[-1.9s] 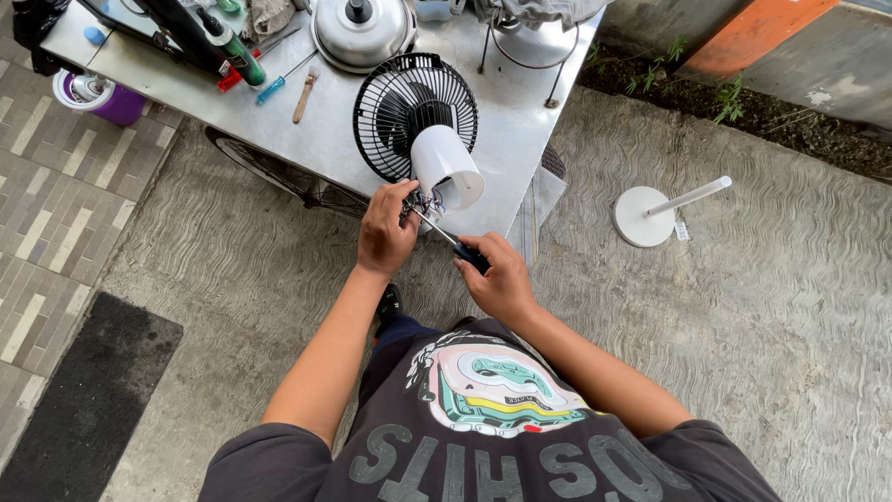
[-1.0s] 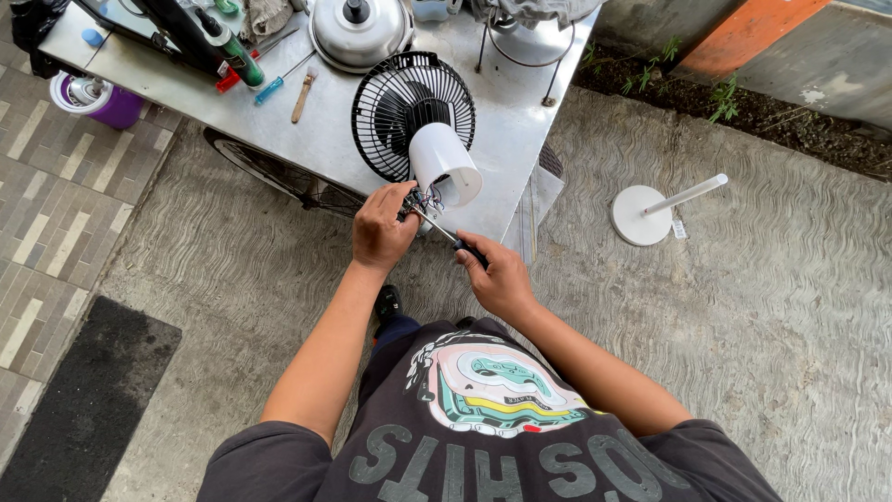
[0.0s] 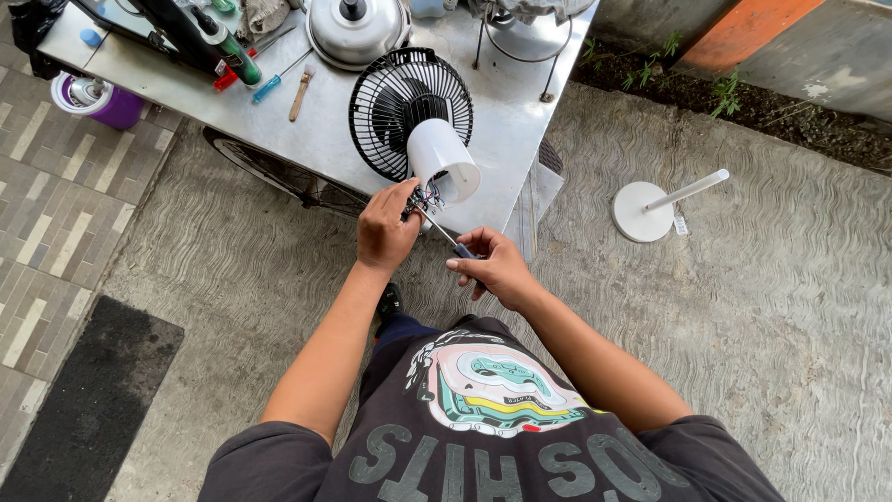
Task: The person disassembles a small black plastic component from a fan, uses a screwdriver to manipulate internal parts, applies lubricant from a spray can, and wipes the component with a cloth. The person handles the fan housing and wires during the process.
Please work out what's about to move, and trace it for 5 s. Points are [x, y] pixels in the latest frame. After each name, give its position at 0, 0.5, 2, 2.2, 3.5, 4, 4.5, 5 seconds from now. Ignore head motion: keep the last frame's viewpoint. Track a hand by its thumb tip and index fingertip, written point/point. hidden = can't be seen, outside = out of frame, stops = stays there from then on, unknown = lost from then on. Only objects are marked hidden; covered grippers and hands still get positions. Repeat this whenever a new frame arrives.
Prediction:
black-handled screwdriver: [454, 244] [467, 242] [474, 147] stops
small black plastic component: [411, 204] [407, 208] [394, 224] [399, 226] [450, 215] [465, 219] [499, 221] [492, 226]
small round silver motor with wires: hidden hidden [425, 236] [424, 239] [433, 233] [443, 237] [459, 255] [464, 228]
left hand: [414, 204]/[413, 178] [417, 212]/[401, 176] [413, 230]/[393, 205] [416, 232]/[394, 206] [429, 230]/[418, 215] [442, 237]/[438, 233] [449, 249]/[453, 245] [455, 225]/[457, 216]
right hand: [455, 259]/[459, 245] [476, 245]/[460, 241] [467, 199]/[481, 167] [468, 205]/[478, 180] [468, 229]/[460, 212] [485, 226]/[475, 216] [512, 234]/[502, 226] [497, 239]/[491, 226]

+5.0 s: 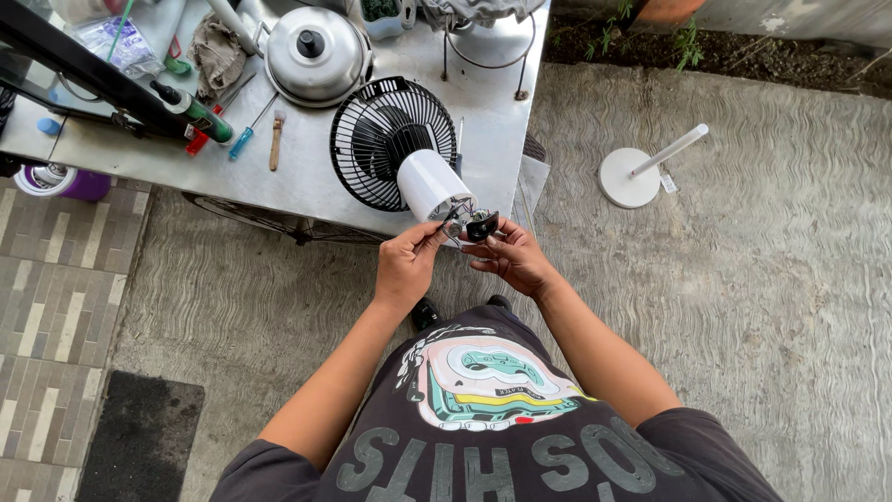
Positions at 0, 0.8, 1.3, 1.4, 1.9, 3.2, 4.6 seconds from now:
small black plastic component: [482, 226] [465, 219] [450, 231] [450, 231] [438, 236] [422, 242] [422, 229]
small round silver motor with wires: [454, 234] [432, 247] [419, 259] [418, 262] [416, 266] [412, 294] [416, 286]
left hand: [445, 233]/[445, 224] [407, 230]/[413, 229] [388, 236]/[398, 237] [386, 238]/[395, 240] [379, 244]/[393, 243] [390, 261]/[393, 251] [415, 243]/[408, 236]
right hand: [489, 237]/[481, 226] [480, 223]/[473, 217] [468, 222]/[462, 223] [464, 216]/[459, 222] [456, 228]/[453, 220] [442, 246]/[427, 229] [450, 228]/[438, 218]

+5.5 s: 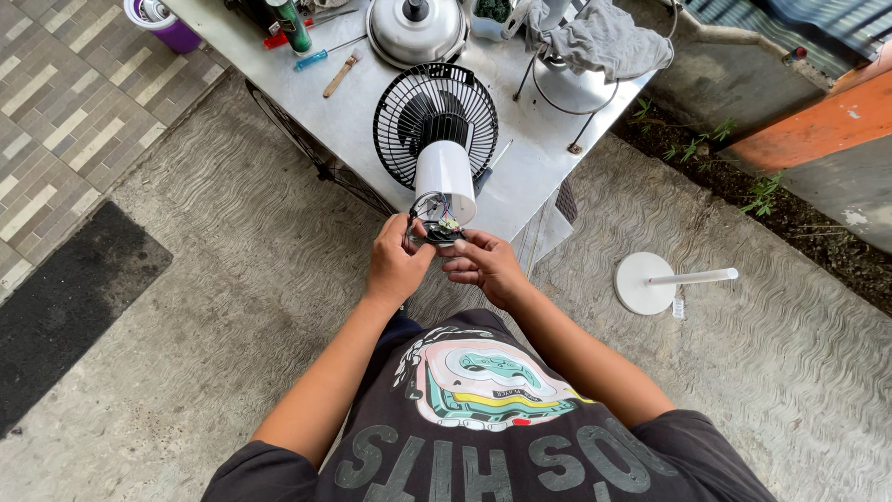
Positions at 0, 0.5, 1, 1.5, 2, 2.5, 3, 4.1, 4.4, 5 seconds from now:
black fan with white housing: [438, 141] [438, 141] [438, 141] [438, 141] [440, 148] [435, 140] [446, 138] [448, 118] [444, 121] [447, 129]
small black plastic component: [442, 231] [443, 217] [441, 218] [439, 214] [439, 218] [443, 190] [441, 131] [470, 118] [472, 129] [473, 140]
small round silver motor with wires: hidden hidden [428, 273] [430, 262] [430, 257] [425, 238] hidden hidden hidden hidden
left hand: [429, 242]/[418, 236] [441, 247]/[438, 240] [437, 241]/[408, 219] [433, 219]/[434, 210] [428, 215]/[423, 202] [435, 188]/[419, 162] [425, 134]/[414, 94] [444, 99]/[456, 92] [450, 99]/[454, 96] [446, 106]/[446, 104]
right hand: [462, 241]/[452, 235] [455, 226]/[447, 237] [451, 227]/[463, 219] [444, 226]/[447, 224] [456, 243]/[457, 232] [455, 209]/[455, 195] [456, 138]/[459, 127] [471, 123]/[502, 105] [481, 137]/[487, 130] [492, 148]/[489, 141]

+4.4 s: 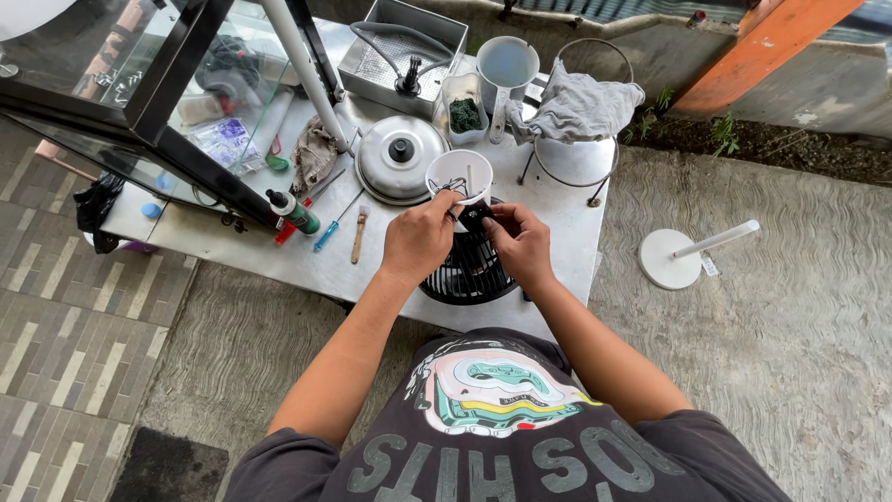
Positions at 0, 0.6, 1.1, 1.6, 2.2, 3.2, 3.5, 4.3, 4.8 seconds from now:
small black plastic component: [475, 216] [477, 223] [478, 220] [498, 215] [499, 206] [491, 196] [489, 197] stops
left hand: [455, 209]/[456, 204] [451, 213]/[450, 211] [457, 209]/[453, 208] [446, 206]/[450, 194] [463, 204]/[463, 198] [464, 195]/[460, 190] stops
right hand: [486, 219]/[488, 211] [498, 223]/[491, 216] [468, 231]/[491, 201] [479, 223]/[497, 199] [484, 220]/[499, 202] [477, 210]/[499, 182] [475, 212]/[499, 182] [472, 210]/[494, 179] [475, 209]/[491, 178]

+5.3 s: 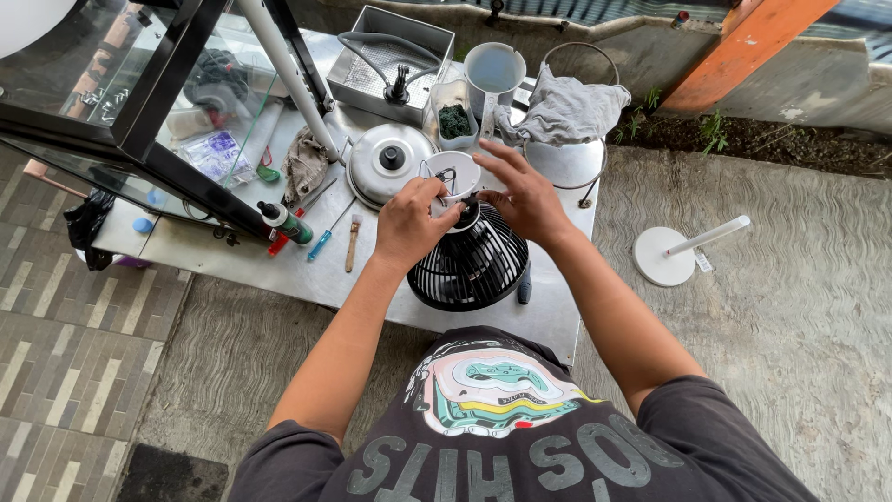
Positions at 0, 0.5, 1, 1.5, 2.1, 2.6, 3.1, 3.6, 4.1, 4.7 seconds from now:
black fan with white housing: [464, 236] [465, 235] [464, 237] [463, 236] [459, 235] [459, 233] [456, 234] [452, 231] [448, 238] [443, 242]
small black plastic component: [468, 206] [459, 210] [460, 207] [458, 211] [452, 208] [454, 207] [449, 211] [443, 209] [439, 218] [428, 224]
small round silver motor with wires: hidden hidden hidden hidden hidden hidden hidden hidden [387, 257] [393, 280]
left hand: [458, 208]/[439, 200] [457, 215]/[447, 200] [447, 216]/[440, 200] [451, 225]/[440, 191] [440, 213]/[435, 195] [445, 209]/[435, 201] [443, 226]/[429, 197] [434, 217]/[420, 194] [385, 214]/[388, 196] [377, 265]/[393, 254]
right hand: [479, 197]/[476, 159] [471, 208]/[471, 199] [477, 207]/[465, 196] [470, 225]/[461, 189] [471, 207]/[458, 189] [459, 205]/[460, 194] [464, 227]/[455, 188] [459, 234]/[472, 178] [483, 276]/[503, 210] [483, 287]/[499, 219]

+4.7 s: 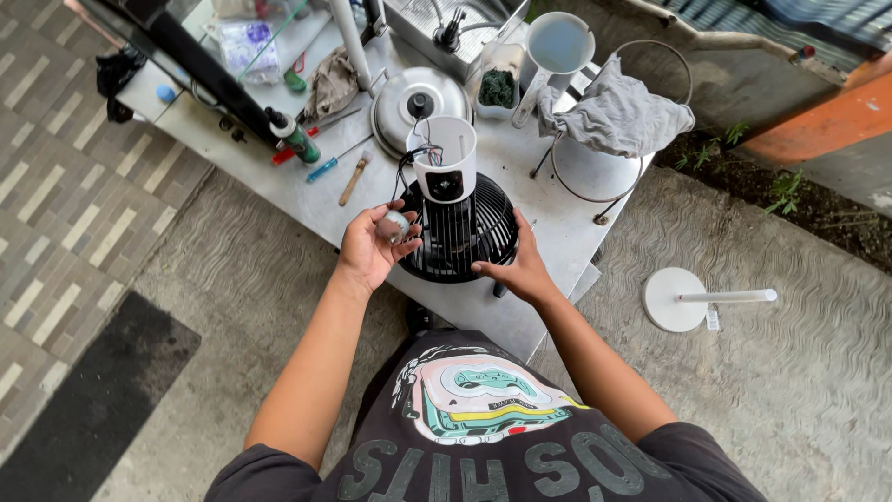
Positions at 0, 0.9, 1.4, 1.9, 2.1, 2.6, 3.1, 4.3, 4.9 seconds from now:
black fan with white housing: [454, 209] [457, 211] [472, 211] [477, 215] [471, 215] [477, 188] stops
small black plastic component: [445, 185] [458, 189] [478, 190] [483, 197] [474, 194] [436, 181] [385, 163] hidden hidden
small round silver motor with wires: [392, 227] [403, 198] [432, 173] [432, 173] [432, 173] [432, 173] [432, 173] hidden hidden
left hand: [381, 208]/[402, 203] [404, 207]/[400, 174] [406, 209]/[411, 178] [412, 225]/[420, 198] [410, 217]/[417, 192] [335, 182]/[341, 178] [186, 163]/[191, 165] outside outside
right hand: [476, 267]/[518, 206] [469, 228]/[503, 191] [467, 235]/[515, 206] [473, 236]/[522, 211] [474, 227]/[518, 199] [425, 186]/[434, 191] [237, 171]/[237, 166] outside outside

